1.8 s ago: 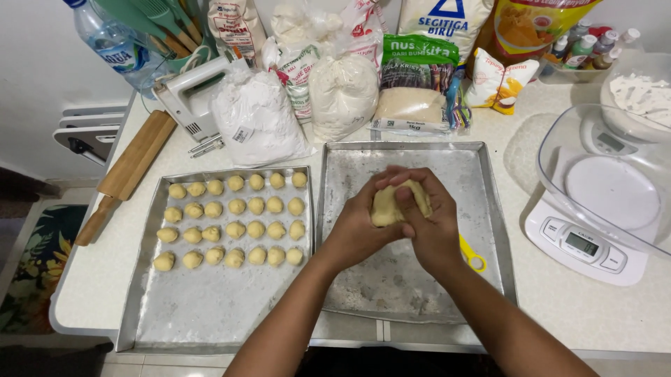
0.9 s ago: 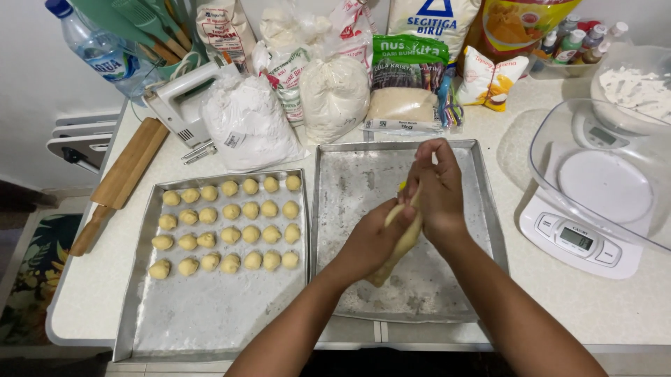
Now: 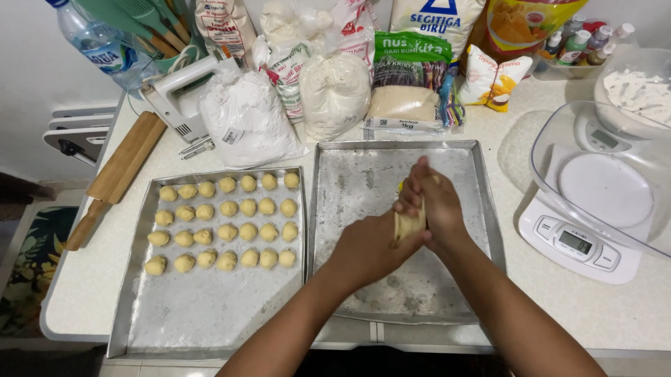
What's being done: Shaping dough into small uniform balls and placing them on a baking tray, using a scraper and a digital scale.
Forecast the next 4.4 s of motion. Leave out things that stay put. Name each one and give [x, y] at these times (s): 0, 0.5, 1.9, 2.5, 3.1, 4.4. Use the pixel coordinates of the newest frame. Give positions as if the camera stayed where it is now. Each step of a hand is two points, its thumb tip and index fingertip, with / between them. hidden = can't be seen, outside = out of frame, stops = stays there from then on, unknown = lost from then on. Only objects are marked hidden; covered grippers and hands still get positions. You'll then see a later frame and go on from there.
large dough log: [410, 222] [355, 210] [363, 214] [362, 214] [364, 214] [351, 220]
yellow plastic spatula: [401, 188] [428, 209] [448, 217] [441, 207] [438, 206] [427, 219]
left hand: [432, 233]/[402, 239] [380, 207]/[371, 178] [392, 206]/[389, 187] [390, 205]/[396, 191] [389, 197]/[392, 192] [401, 218]/[403, 216]
right hand: [428, 156]/[418, 191] [417, 212]/[429, 188] [415, 211]/[419, 206] [403, 201]/[408, 194] [402, 209]/[401, 189] [421, 202]/[417, 202]

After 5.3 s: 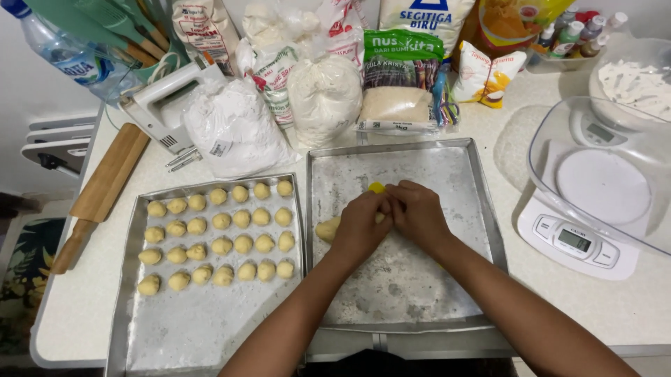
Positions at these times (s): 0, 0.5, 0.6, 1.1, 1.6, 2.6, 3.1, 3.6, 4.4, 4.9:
large dough log: [346, 224] [350, 226] [350, 227] [349, 227] [349, 227] [352, 226] [353, 224] [338, 217] [335, 207] [346, 212]
yellow plastic spatula: [393, 204] [452, 246] [446, 242] [446, 242] [446, 242] [446, 242] [446, 242] [446, 242] [446, 242] [434, 225]
small dough piece: hidden [396, 207] [396, 207] [546, 162] [602, 187] [602, 187] [602, 187] [597, 181] [417, 198] [449, 190]
left hand: [390, 219]/[387, 215] [386, 216]/[383, 214] [386, 215]/[381, 213] [389, 217]/[381, 215] [390, 216]/[382, 214] [394, 219]/[384, 206] [393, 224]/[389, 203] [373, 192]/[374, 179] [390, 201]/[386, 182] [376, 209]/[373, 189]
right hand: [390, 197]/[383, 195] [444, 210]/[447, 197] [439, 203]/[438, 178] [555, 172]/[540, 152] outside/[659, 155] [432, 252]/[417, 242] [443, 245]/[430, 234] [586, 174]/[605, 171] [412, 210]/[411, 179] [416, 218]/[430, 199]

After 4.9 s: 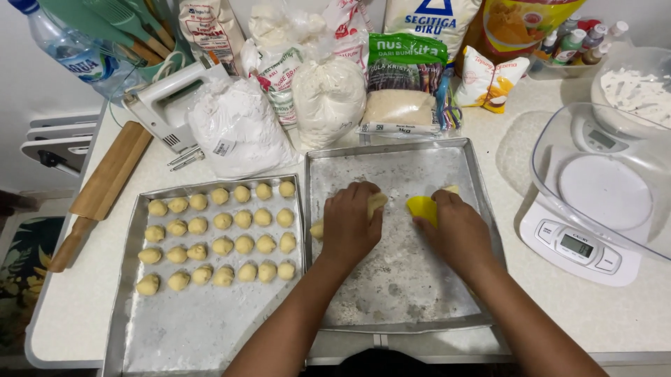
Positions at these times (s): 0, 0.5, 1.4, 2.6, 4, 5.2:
yellow plastic spatula: [437, 228] [436, 222] [411, 230] [442, 252] stops
small dough piece: [451, 191] [451, 191] [451, 191] [451, 191] [426, 178] [413, 199]
left hand: [379, 211]/[377, 192] [387, 215]/[386, 211] [385, 210]/[385, 204] [387, 204]/[380, 197] [394, 206]/[391, 196] [379, 236]/[373, 201]
right hand: [419, 221]/[433, 202] [427, 209]/[431, 205] [393, 196]/[393, 207] [386, 206]/[381, 202] [415, 192]/[415, 164] [401, 211]/[400, 201]

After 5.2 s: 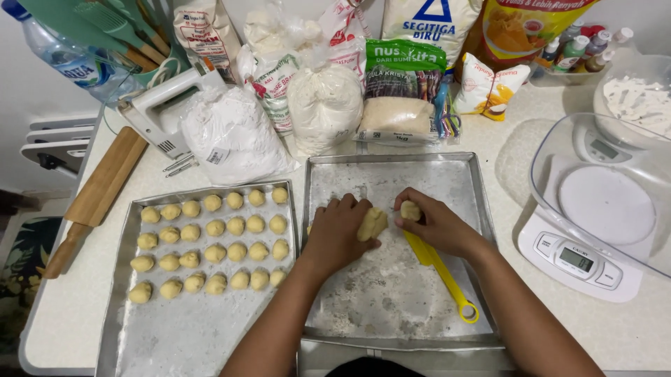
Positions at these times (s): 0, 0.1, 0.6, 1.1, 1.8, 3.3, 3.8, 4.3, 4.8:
large dough log: [359, 223] [361, 218] [350, 181] stops
yellow plastic spatula: [436, 264] [436, 264] [436, 264] [436, 264] [427, 245] [430, 258] [430, 258] [423, 253] [423, 253]
small dough piece: [410, 210] [408, 209] [395, 221] [380, 234] [389, 236] [521, 192] [623, 211] stops
left hand: [375, 247]/[369, 210] [375, 238]/[370, 206] [373, 192]/[371, 163] [387, 244]/[378, 224] [386, 239]/[391, 232] [387, 236]/[390, 222] [376, 233]/[382, 226] stops
right hand: [398, 221]/[397, 210] [400, 208]/[397, 212] [404, 197]/[393, 215] [380, 245]/[377, 222] [413, 229]/[413, 211] [540, 197]/[533, 180] [517, 202]/[511, 189] [419, 232]/[412, 227] [421, 238]/[414, 231]

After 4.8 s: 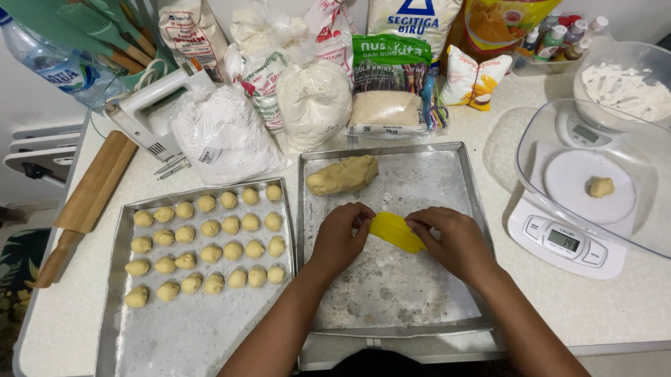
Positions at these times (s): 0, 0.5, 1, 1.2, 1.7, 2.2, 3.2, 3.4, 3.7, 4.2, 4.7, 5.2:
yellow plastic spatula: [416, 240] [418, 239] [417, 268] stops
small dough piece: [601, 187] [601, 187] [601, 187] [601, 187] [603, 189] [596, 174] [376, 212] [382, 216] [371, 204] [368, 216] [368, 211] [373, 217]
left hand: [367, 223]/[372, 219] [367, 223]/[372, 216] [358, 211]/[369, 204] [358, 211]/[368, 204] [364, 214]/[373, 208] [368, 215]/[374, 208] [376, 217]/[377, 210] [379, 220]/[382, 214] [377, 212]/[369, 194] [378, 217]/[381, 211] [375, 209]/[384, 205] [379, 214]/[376, 210]
right hand: [414, 225]/[406, 218] [415, 247]/[413, 222] [399, 222]/[389, 211] [397, 224]/[380, 218] [604, 190]/[614, 184] [588, 175]/[601, 177] [378, 220]/[377, 206] [382, 211]/[381, 207] [379, 216]/[375, 190] [385, 210]/[379, 210] [406, 194]/[410, 182] [382, 213]/[375, 205]

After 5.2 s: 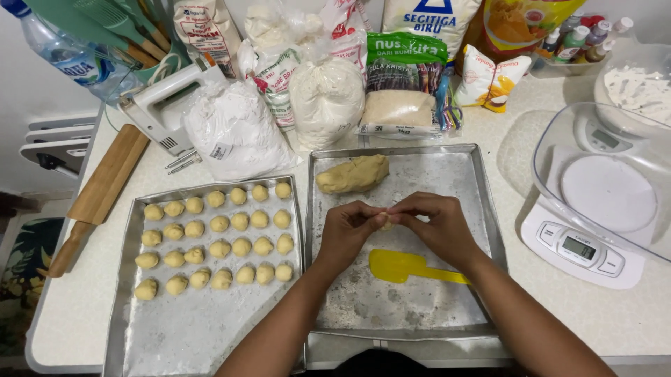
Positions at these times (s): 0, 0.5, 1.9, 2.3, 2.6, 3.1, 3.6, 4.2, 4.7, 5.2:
large dough log: [352, 175] [352, 175] [352, 175] [352, 175] [352, 175] [352, 175] [352, 175] [356, 163] [354, 245] [369, 198]
small dough piece: [385, 221] [386, 214] [623, 198] stops
left hand: [389, 217]/[387, 213] [383, 208]/[374, 214] [377, 213]/[379, 215] [368, 209]/[366, 201] [363, 209]/[364, 201] [360, 210]/[357, 189] [390, 198]/[359, 157] [369, 170]/[352, 148] [366, 225]/[365, 224] [385, 219]/[367, 177]
right hand: [393, 216]/[386, 208] [383, 225]/[379, 202] unknown

